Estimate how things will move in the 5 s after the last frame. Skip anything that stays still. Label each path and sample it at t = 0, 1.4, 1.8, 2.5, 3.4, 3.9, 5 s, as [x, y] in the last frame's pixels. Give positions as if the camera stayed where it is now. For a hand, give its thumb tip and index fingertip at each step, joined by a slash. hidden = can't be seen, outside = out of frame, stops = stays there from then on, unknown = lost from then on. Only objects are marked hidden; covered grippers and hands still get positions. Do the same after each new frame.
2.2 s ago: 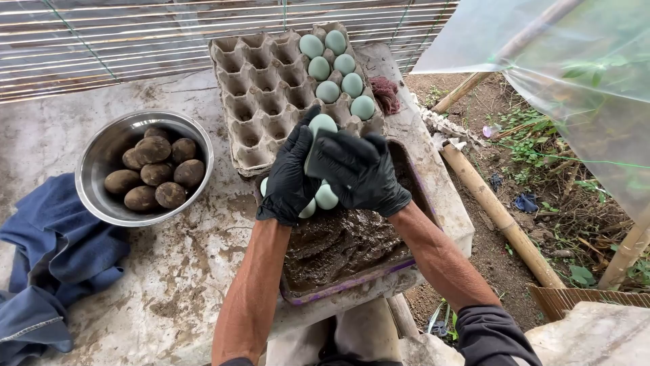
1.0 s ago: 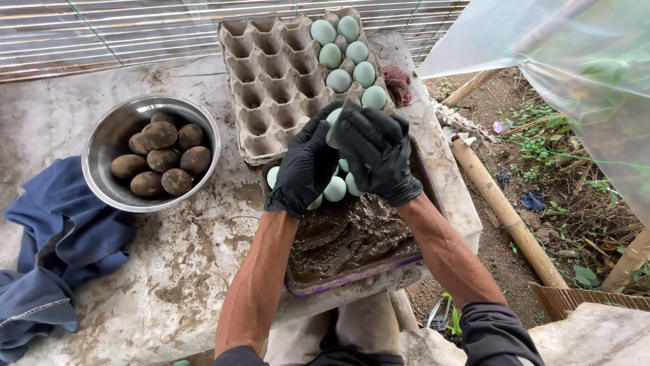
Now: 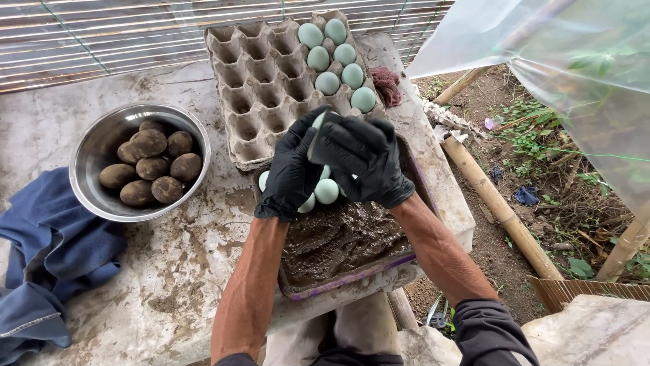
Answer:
dark sandpaper pad: [328, 138] [345, 120] [340, 123] [320, 155] [345, 123] [332, 132] [367, 107]
right hand: [332, 170]/[324, 138] [344, 150]/[339, 122] [338, 163]/[329, 133] [331, 185]/[311, 161] [344, 168]/[334, 126] [337, 175]/[325, 138] [361, 148]/[358, 112]

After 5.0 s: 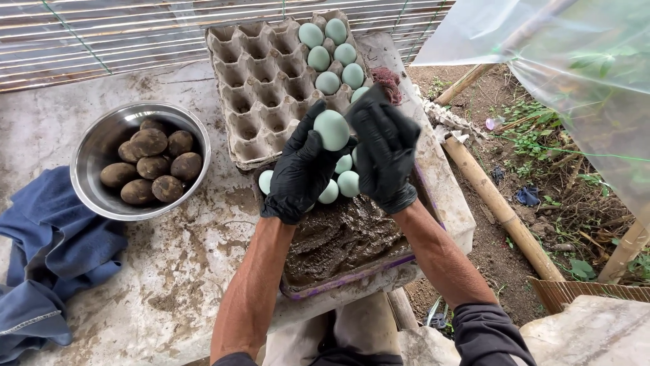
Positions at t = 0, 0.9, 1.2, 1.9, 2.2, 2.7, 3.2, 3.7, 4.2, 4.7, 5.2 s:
pale blue-green duck egg: [331, 130] [322, 128] [318, 128] [309, 121] [315, 124] [321, 125] [319, 125] [317, 124] [316, 124] [316, 126] [322, 132]
dark sandpaper pad: [367, 109] [331, 119] [346, 117] [339, 118] [342, 120] [343, 118] [328, 128] [328, 123] [339, 126] [330, 140] [316, 154]
left hand: [315, 132]/[320, 107] [333, 138]/[332, 116] [306, 124]/[313, 101] [299, 113]/[310, 96] [305, 122]/[310, 103] [312, 129]/[314, 101] [328, 138]/[325, 110] [313, 128]/[320, 103] [303, 118]/[313, 100] [307, 123]/[315, 103] [305, 119]/[321, 109]
right hand: [361, 150]/[357, 114] [335, 153]/[325, 122] [342, 156]/[333, 126] [338, 159]/[332, 127] [338, 161]/[332, 129] [340, 160]/[331, 129] [329, 168]/[319, 140] [332, 166]/[319, 139] [339, 176]/[326, 147] [336, 183]/[320, 158] [342, 181]/[311, 168]

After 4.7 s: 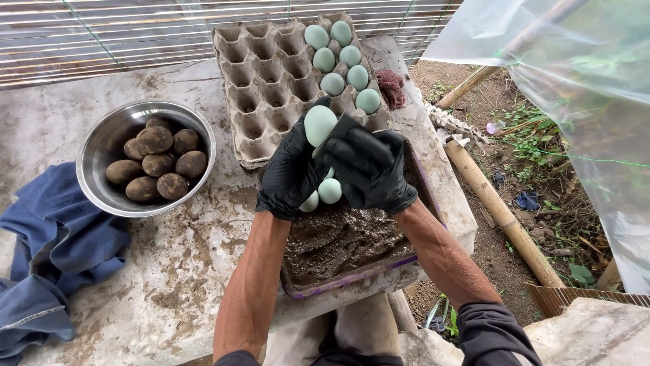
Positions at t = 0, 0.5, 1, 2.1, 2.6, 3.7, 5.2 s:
pale blue-green duck egg: [321, 125] [327, 131] [333, 150] [335, 150] [330, 133] stops
dark sandpaper pad: [335, 139] [321, 153] [342, 123] [339, 124] [335, 130] [348, 120] [336, 134]
left hand: [312, 123]/[320, 102] [310, 119]/[327, 109] [340, 149]/[338, 128] [335, 142]/[344, 125] [337, 142]/[342, 118] [312, 126]/[321, 103] [325, 136]/[333, 117]
right hand: [340, 183]/[325, 157] [346, 180]/[316, 167] [344, 186]/[344, 132] [360, 167]/[335, 133] [341, 178]/[336, 136] [347, 191]/[336, 133] [365, 171]/[338, 130]

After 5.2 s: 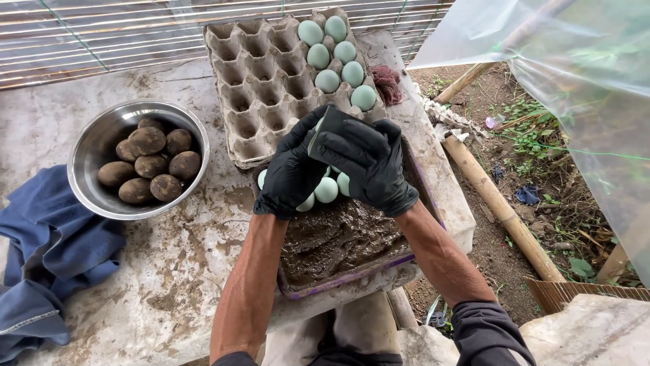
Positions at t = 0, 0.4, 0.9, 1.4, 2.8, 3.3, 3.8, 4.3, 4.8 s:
dark sandpaper pad: [330, 132] [333, 125] [344, 121] [346, 115] [350, 108] [348, 117] [344, 117] [349, 113] [328, 126]
left hand: [319, 135]/[327, 115] [314, 129]/[319, 104] [303, 119]/[310, 101] [304, 125]/[309, 98] [324, 133]/[325, 106] [305, 123]/[314, 98] [301, 123]/[311, 102] [307, 123]/[314, 98] [309, 121]/[320, 106]
right hand: [360, 170]/[332, 128] [345, 152]/[324, 129] [345, 156]/[331, 130] [337, 170]/[324, 136] [340, 173]/[327, 128] [348, 167]/[336, 126] [347, 165]/[325, 133] [355, 150]/[333, 122] [337, 186]/[321, 142]

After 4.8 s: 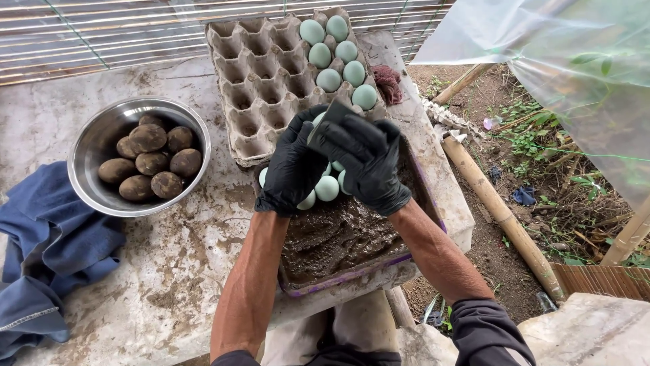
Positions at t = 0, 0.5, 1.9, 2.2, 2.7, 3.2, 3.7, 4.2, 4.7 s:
dark sandpaper pad: [330, 125] [333, 132] [332, 132] [341, 123] [330, 145] [332, 136] [354, 105] stops
left hand: [312, 120]/[323, 104] [304, 120]/[318, 111] [312, 126]/[321, 109] [310, 122]/[318, 109] [310, 127]/[323, 112] [318, 130]/[325, 114] [324, 124]/[325, 105] [331, 137]/[324, 108] [326, 131]/[322, 107]
right hand: [339, 185]/[323, 141] [359, 176]/[335, 131] [347, 177]/[333, 128] [354, 188]/[334, 138] [337, 173]/[319, 148] [355, 158]/[337, 141] [357, 140]/[401, 115] [366, 134]/[347, 115] [367, 133]/[341, 113]

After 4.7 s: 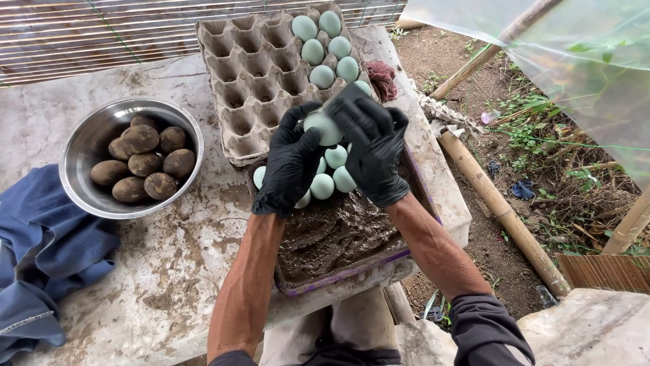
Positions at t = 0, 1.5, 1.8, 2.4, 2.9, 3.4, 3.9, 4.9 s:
pale blue-green duck egg: [323, 127] [314, 121] [313, 122] [317, 119] [315, 118] [312, 116] [314, 118] [319, 123]
dark sandpaper pad: [346, 106] [342, 107] [333, 112] [334, 108] [335, 105] [323, 120] [327, 118] [339, 108]
left hand: [319, 129]/[315, 104] [309, 129]/[308, 97] [310, 127]/[309, 98] [310, 123]/[312, 100] [304, 119]/[305, 91] [303, 118]/[308, 95] [315, 124]/[319, 102] [305, 114]/[312, 91]
right hand: [360, 131]/[334, 110] [352, 136]/[328, 110] [351, 143]/[318, 123] [356, 133]/[330, 107] [354, 145]/[327, 110] [352, 139]/[324, 113] [337, 163]/[314, 131] [351, 140]/[320, 116]

